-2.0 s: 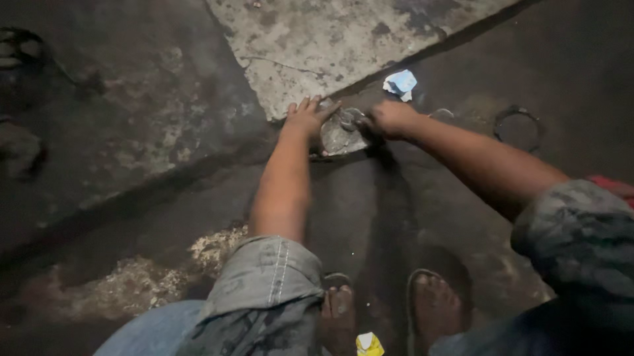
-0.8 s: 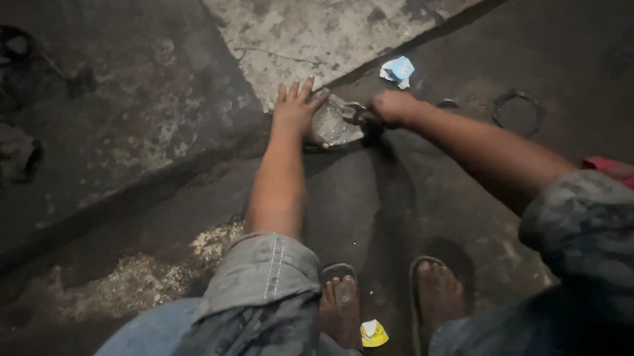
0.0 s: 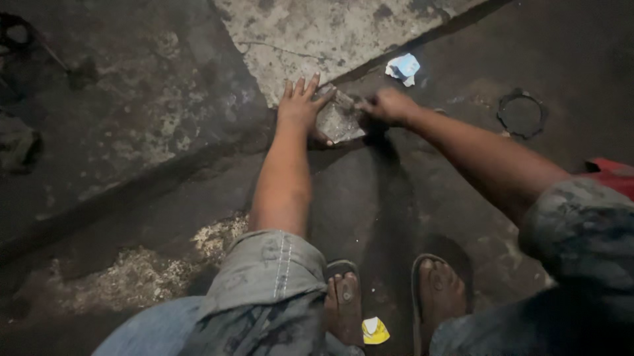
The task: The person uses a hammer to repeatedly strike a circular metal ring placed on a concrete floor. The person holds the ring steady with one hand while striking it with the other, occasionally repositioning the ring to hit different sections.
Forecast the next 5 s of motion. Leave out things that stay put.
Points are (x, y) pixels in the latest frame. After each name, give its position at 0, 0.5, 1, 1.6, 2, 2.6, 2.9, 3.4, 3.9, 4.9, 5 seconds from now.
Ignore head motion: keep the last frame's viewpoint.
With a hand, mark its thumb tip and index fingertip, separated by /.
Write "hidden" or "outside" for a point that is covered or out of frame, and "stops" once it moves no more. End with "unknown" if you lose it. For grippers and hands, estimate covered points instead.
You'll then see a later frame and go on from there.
open-ended steel wrench: (388, 106) (400, 104) (401, 85) (396, 108) (384, 97) (394, 108) (397, 113) (407, 95) (397, 112) (395, 112) (393, 107)
left hand: (326, 150)/(334, 89) (329, 149)/(337, 89) (329, 148)/(336, 89) (326, 146)/(335, 85) (329, 149)/(330, 90) (328, 143)/(333, 87) (329, 140)/(329, 83) (336, 143)/(321, 80) (339, 138)/(325, 80) stops
right hand: (357, 107)/(369, 104) (363, 112)/(377, 108) (364, 86)/(370, 82) (360, 111)/(368, 107) (366, 109)/(374, 107) (374, 113)/(378, 110) (363, 114)/(371, 112) (373, 91)/(383, 88) (370, 109)/(382, 107) (370, 117)/(374, 111) (370, 115)/(374, 111)

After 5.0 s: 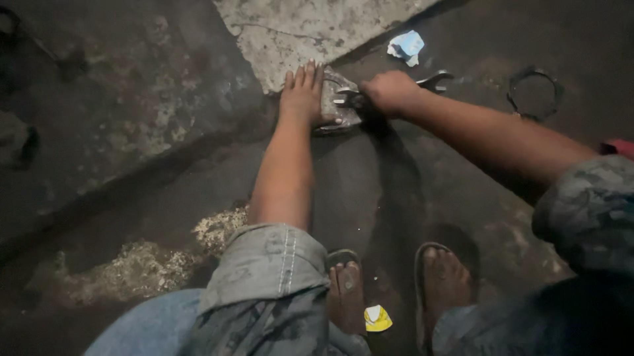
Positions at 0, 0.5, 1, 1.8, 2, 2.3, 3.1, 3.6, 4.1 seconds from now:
open-ended steel wrench: (392, 91) (388, 95) (394, 86) (398, 85) (381, 60) (392, 76) (396, 70) (385, 67) (405, 90)
left hand: (336, 122)/(319, 63) (342, 126)/(333, 71) (337, 129)/(340, 71) (337, 127)/(337, 66) (337, 130)/(335, 73) (336, 131)/(335, 71) (332, 129)/(329, 75) (333, 134)/(336, 77) (334, 135)/(335, 75)
right hand: (370, 101)/(373, 96) (358, 102)/(367, 98) (356, 95)/(370, 90) (365, 90)/(374, 85) (355, 75)/(362, 69) (358, 88)/(371, 79) (369, 79)/(372, 73) (363, 80)/(363, 70) (377, 96)/(381, 93)

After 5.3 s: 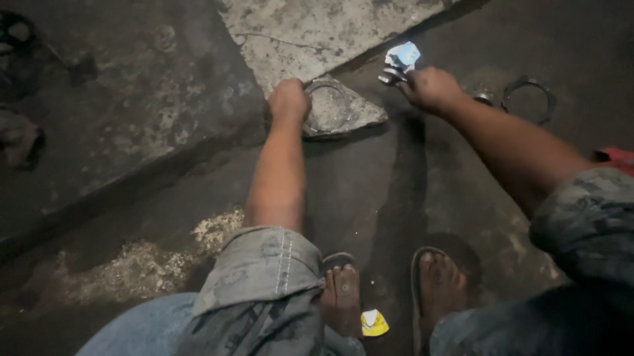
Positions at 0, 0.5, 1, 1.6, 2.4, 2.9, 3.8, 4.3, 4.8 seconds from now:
open-ended steel wrench: (432, 88) (427, 84) (423, 86) (421, 91) (427, 89) (411, 84) (404, 66) (394, 67) (407, 103)
thin metal ring: (326, 107) (322, 89) (324, 102) (331, 109) (332, 105) stops
left hand: (301, 97)/(298, 91) (308, 75)/(305, 73) (306, 81)/(303, 81) (337, 104)/(303, 67) (358, 126)/(329, 66) (347, 132)/(335, 68) (347, 131)/(336, 69) (347, 127)/(329, 67) (345, 127)/(331, 65)
right hand: (399, 86)/(408, 80) (395, 82)/(404, 77) (394, 84)/(398, 75) (390, 95)/(404, 88) (409, 89)/(409, 90) (386, 87)/(392, 82) (383, 64)/(389, 67) (376, 69)/(379, 70) (371, 96)/(385, 95)

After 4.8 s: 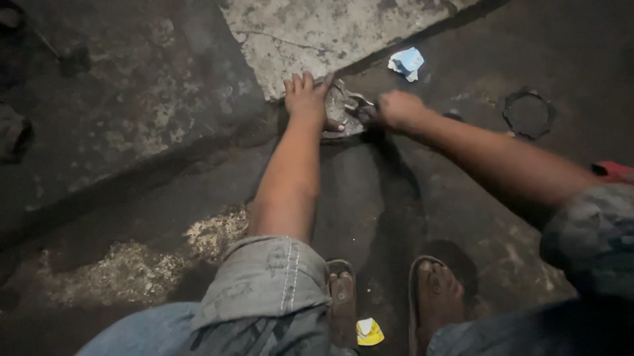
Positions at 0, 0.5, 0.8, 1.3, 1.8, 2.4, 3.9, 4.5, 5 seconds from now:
open-ended steel wrench: (401, 111) (390, 107) (393, 116) (384, 111) (407, 88) (394, 87) (390, 60) (396, 56) (393, 66)
left hand: (340, 133)/(327, 70) (337, 134)/(328, 72) (333, 132)/(327, 73) (339, 134)/(325, 74) (335, 136)/(327, 73) (342, 130)/(324, 70) (337, 125)/(323, 72) (342, 123)/(323, 70) (345, 120)/(319, 68)
right hand: (366, 103)/(380, 102) (366, 110)/(376, 108) (356, 104)/(368, 106) (352, 114)/(367, 111) (380, 81)/(388, 79) (362, 88)/(373, 84) (361, 58)/(371, 57) (377, 49)/(375, 41) (368, 56)/(376, 64)

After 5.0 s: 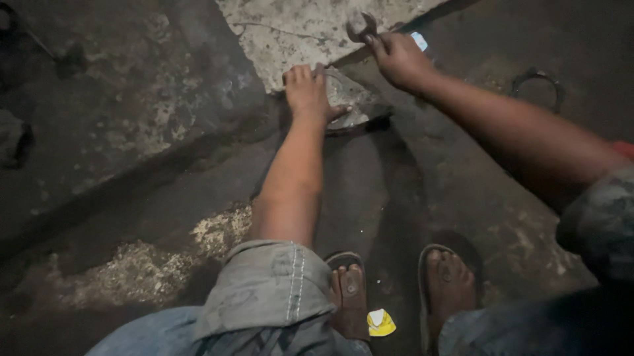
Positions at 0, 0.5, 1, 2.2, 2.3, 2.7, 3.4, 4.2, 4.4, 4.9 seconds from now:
open-ended steel wrench: (394, 54) (397, 84) (393, 102) (385, 80) (394, 92) (397, 98) (391, 74) (389, 103) stops
left hand: (346, 113)/(317, 61) (344, 115)/(309, 68) (332, 111)/(303, 64) (342, 113)/(308, 59) (342, 113)/(308, 58) (344, 114)/(308, 60) (340, 112)/(309, 61) (330, 127)/(304, 63) (318, 95)/(305, 63) (329, 118)/(296, 60)
right hand: (367, 46)/(376, 53) (367, 86)/(373, 81) (364, 101)/(375, 100) (354, 68)/(365, 70) (358, 91)/(376, 93) (368, 92)/(378, 94) (369, 76)/(372, 71) (359, 98)/(370, 98) (359, 99)/(370, 101) (359, 99)/(374, 106)

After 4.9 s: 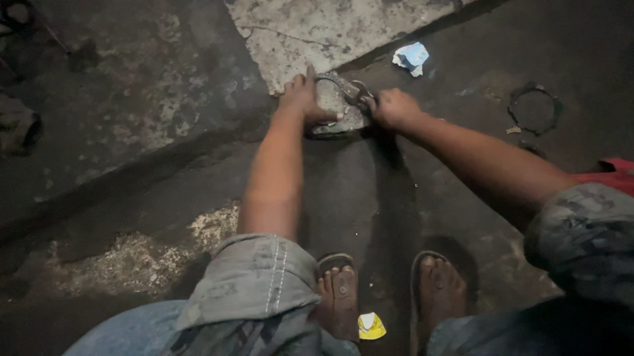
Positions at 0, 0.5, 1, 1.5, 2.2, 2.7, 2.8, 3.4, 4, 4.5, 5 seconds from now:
open-ended steel wrench: (394, 108) (393, 107) (394, 106) (393, 112) (395, 85) (397, 76) (391, 64) (390, 61) (396, 80) (389, 48) (437, 92)
thin metal ring: (324, 101) (320, 103) (316, 94) (311, 104) (319, 105) (314, 101) (316, 102) (318, 99) (313, 104) (311, 102) (332, 106)
left hand: (336, 119)/(306, 60) (342, 126)/(300, 72) (320, 96)/(330, 67) (332, 130)/(314, 68) (338, 131)/(316, 66) (335, 132)/(326, 68) (333, 123)/(325, 60) (330, 117)/(327, 63) (323, 117)/(327, 73) (322, 121)/(327, 67) (328, 108)/(307, 57)
right hand: (366, 101)/(381, 109) (367, 101)/(380, 103) (366, 101)/(380, 106) (363, 106)/(376, 104) (366, 85)/(371, 72) (366, 86)/(371, 77) (366, 61)/(372, 58) (367, 65)/(370, 71) (378, 90)/(386, 87) (353, 57)/(367, 50) (412, 83)/(426, 83)

